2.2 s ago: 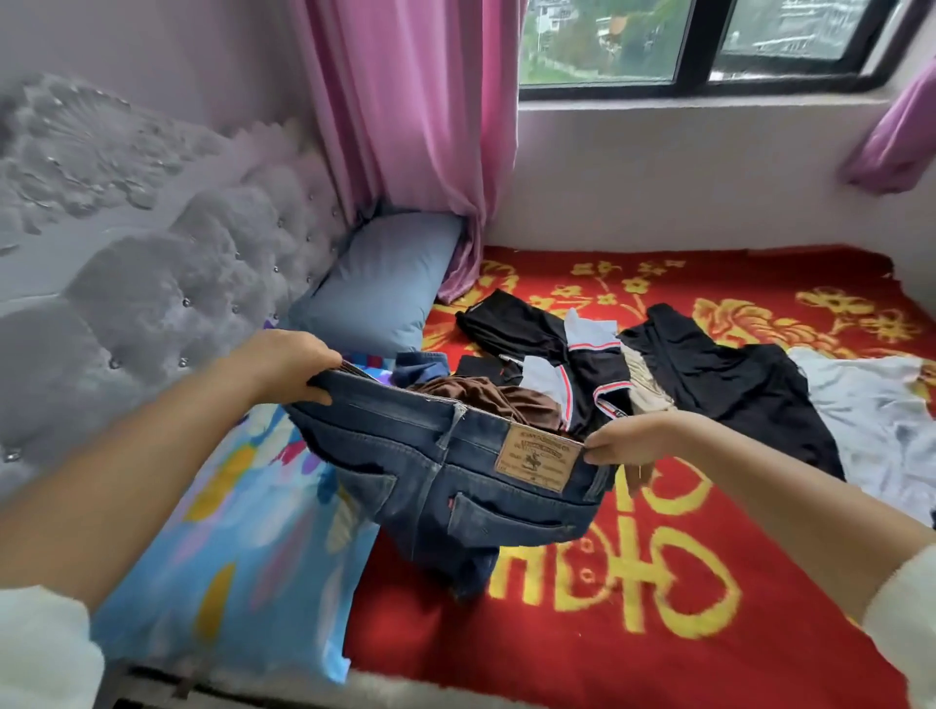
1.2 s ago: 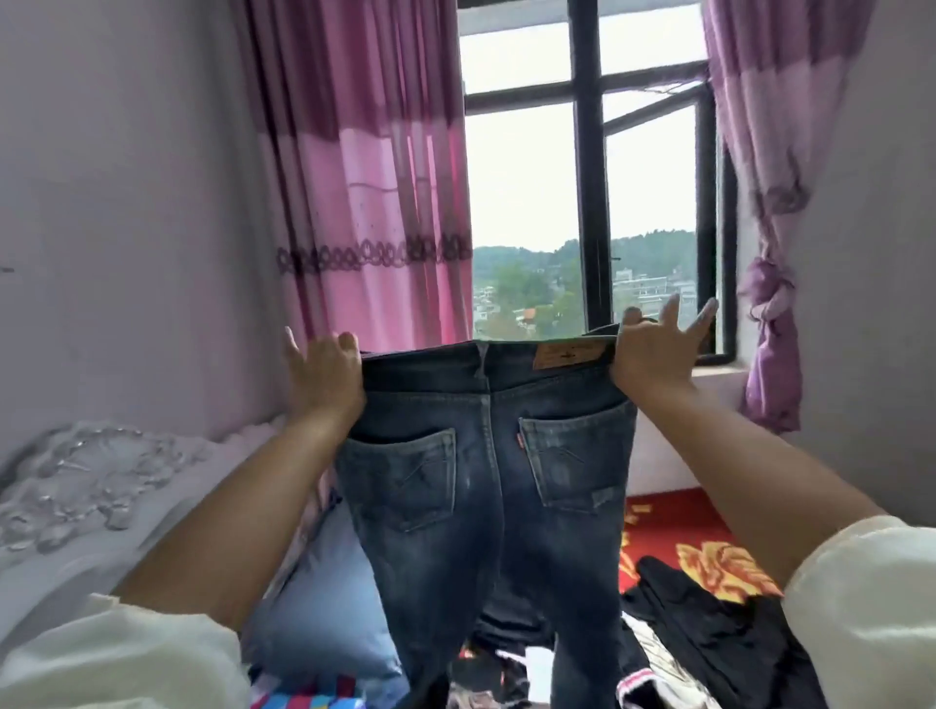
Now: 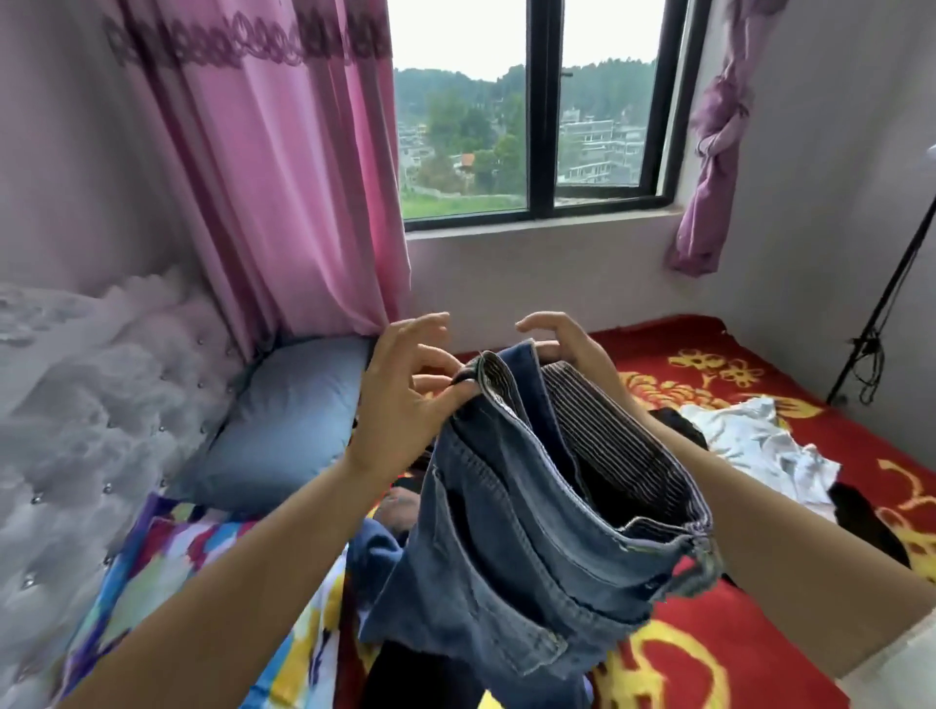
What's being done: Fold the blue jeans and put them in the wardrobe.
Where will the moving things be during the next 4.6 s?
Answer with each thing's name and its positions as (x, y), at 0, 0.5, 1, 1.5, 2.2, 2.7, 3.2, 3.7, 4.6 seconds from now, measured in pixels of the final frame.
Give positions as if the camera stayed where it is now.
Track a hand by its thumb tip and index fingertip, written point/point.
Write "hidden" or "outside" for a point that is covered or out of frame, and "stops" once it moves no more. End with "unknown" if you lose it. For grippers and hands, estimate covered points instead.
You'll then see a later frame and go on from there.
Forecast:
blue jeans: (519, 541) (513, 574) (503, 559) (491, 614) (511, 647) (535, 674) (520, 648) (517, 624) (535, 187)
left hand: (489, 380)/(462, 337) (470, 432)/(456, 453) (450, 433)/(436, 457) (488, 466)/(471, 481) (508, 569)/(515, 555) (531, 586)/(539, 564) (502, 568)/(507, 547) (493, 504)/(493, 480) outside
right hand: (503, 393)/(522, 346) (549, 420)/(505, 390) (572, 499)/(591, 517) (551, 577)/(540, 583) (586, 571)/(622, 597) (649, 662)/(663, 674) (610, 577)/(632, 589) (613, 584)/(629, 574) outside

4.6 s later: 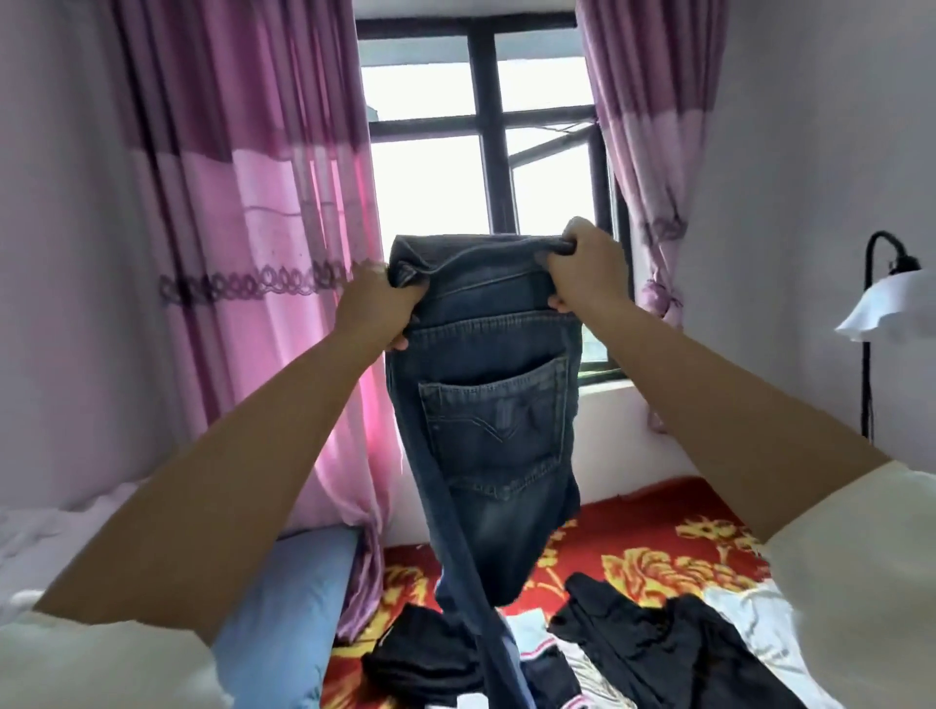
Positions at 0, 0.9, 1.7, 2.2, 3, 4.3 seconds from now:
blue jeans: (490, 424) (467, 456) outside outside hidden outside
left hand: (426, 274)/(407, 280) (413, 358)/(412, 346) (498, 692)/(499, 674) outside unknown
right hand: (547, 248)/(561, 257) (507, 299)/(502, 299) (599, 586)/(623, 598) outside unknown

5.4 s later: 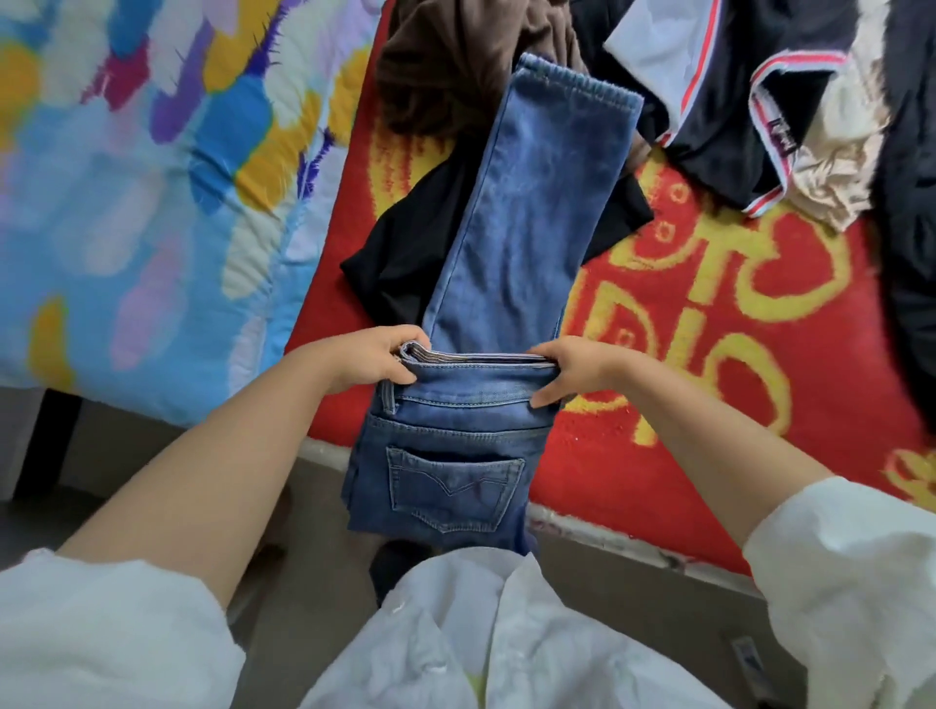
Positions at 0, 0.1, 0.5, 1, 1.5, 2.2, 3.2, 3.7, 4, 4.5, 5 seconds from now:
blue jeans: (483, 351) (491, 353) (528, 333) (527, 281) (513, 318) (507, 330) (478, 458) (535, 348) (528, 316) stops
left hand: (402, 383)/(422, 369) (413, 377)/(423, 361) (520, 83)/(515, 54) (476, 325)/(418, 277) (416, 448)/(412, 417) (400, 434)/(400, 427) (389, 540)/(384, 556) (510, 247)/(512, 245) (517, 225)/(498, 198) (494, 312)/(483, 272) (461, 341)/(437, 336)
right hand: (526, 406)/(520, 384) (550, 408)/(554, 395) (681, 140)/(719, 110) (560, 385)/(596, 365) (520, 472)/(520, 456) (528, 489)/(518, 483) (557, 574)/(558, 582) (638, 325)/(684, 276) (536, 315)/(554, 278) (526, 306)/(539, 278) (567, 349)/(617, 332)

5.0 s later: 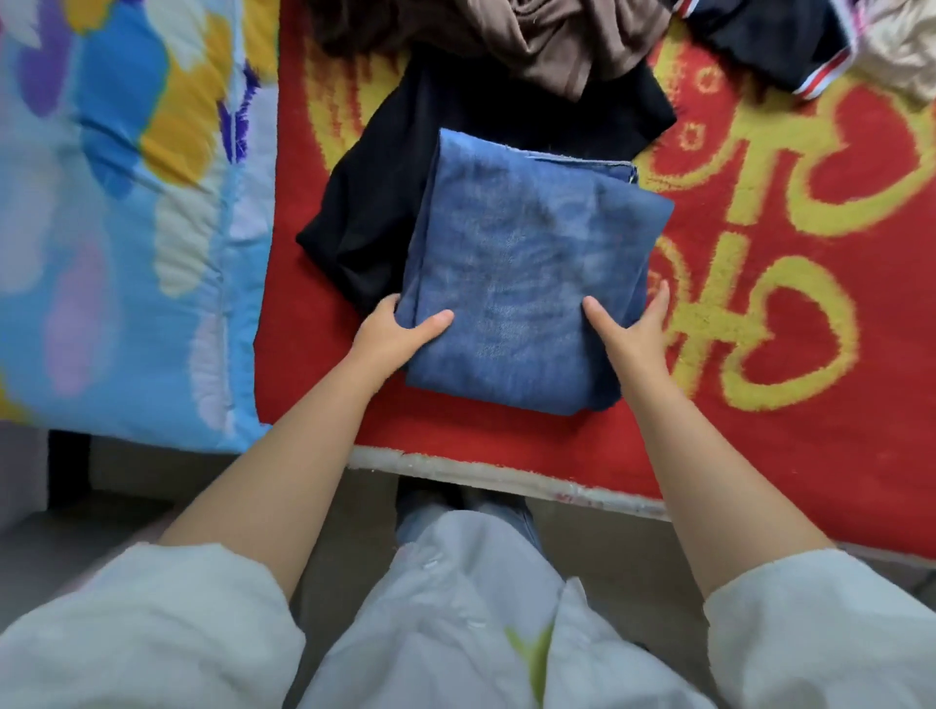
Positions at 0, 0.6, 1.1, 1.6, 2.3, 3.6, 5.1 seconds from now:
blue jeans: (526, 275) (507, 394) (306, 664) outside outside outside outside
left hand: (449, 313)/(423, 309) (414, 473)/(410, 408) outside unknown
right hand: (577, 304)/(637, 274) (581, 467)/(558, 440) outside outside outside unknown

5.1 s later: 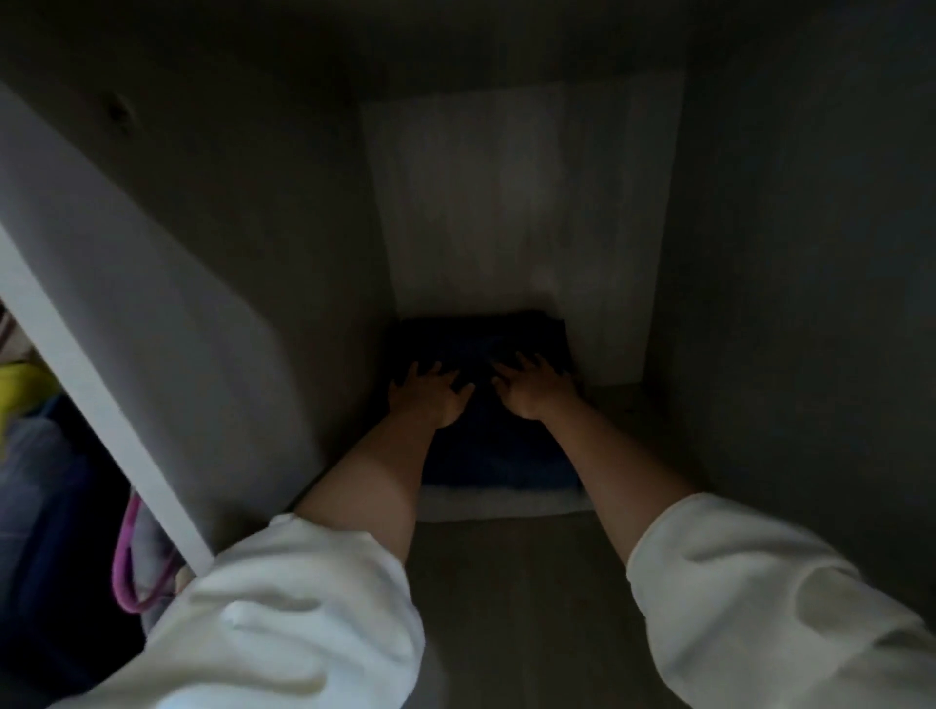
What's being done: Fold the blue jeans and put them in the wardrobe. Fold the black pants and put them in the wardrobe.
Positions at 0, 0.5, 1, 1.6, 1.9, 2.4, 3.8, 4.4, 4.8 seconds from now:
left hand: (471, 384)/(453, 366) (454, 401)/(445, 402) (513, 591)/(512, 556) unknown
right hand: (493, 378)/(496, 356) (510, 398)/(514, 368) (650, 612)/(651, 514) unknown

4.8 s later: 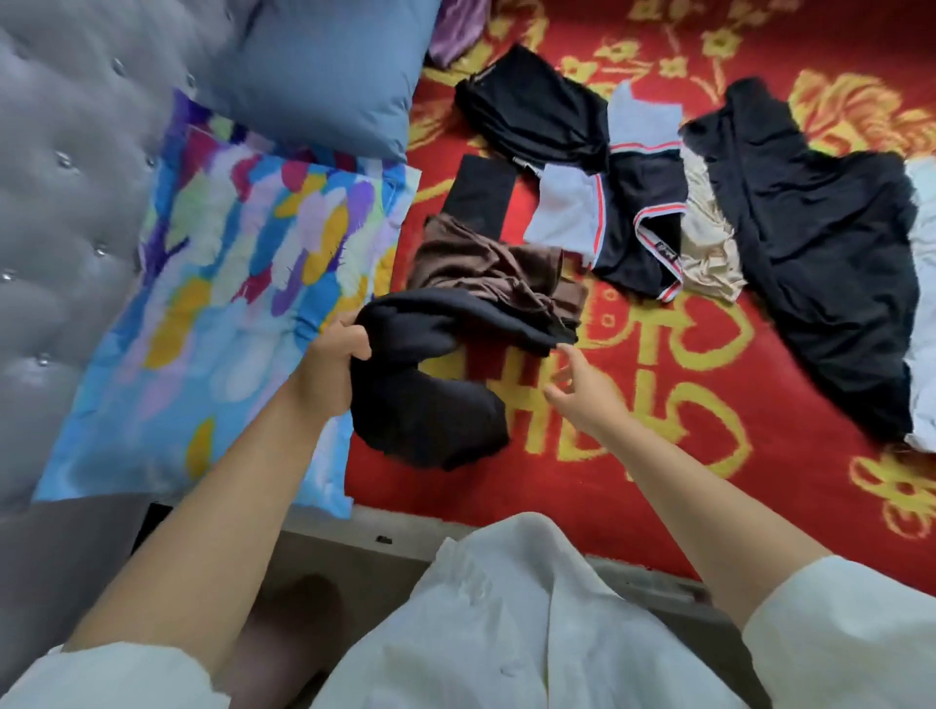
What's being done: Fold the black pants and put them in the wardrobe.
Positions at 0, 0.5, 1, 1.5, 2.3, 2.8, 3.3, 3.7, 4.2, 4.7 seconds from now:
black pants: (431, 373) (409, 418) (540, 206) (827, 328) (762, 321) (811, 448) (690, 365) (610, 298) (611, 289) (679, 338)
left hand: (381, 368)/(420, 336) (275, 362)/(279, 348) (375, 154)/(323, 110) outside (549, 200)/(597, 183) outside (860, 31)/(841, 60) outside outside (663, 194)/(662, 191)
right hand: (539, 382)/(555, 340) (526, 328)/(525, 343) outside outside outside outside (894, 499)/(873, 319) (673, 400)/(740, 331) (742, 344)/(740, 357) (907, 232)/(901, 272)

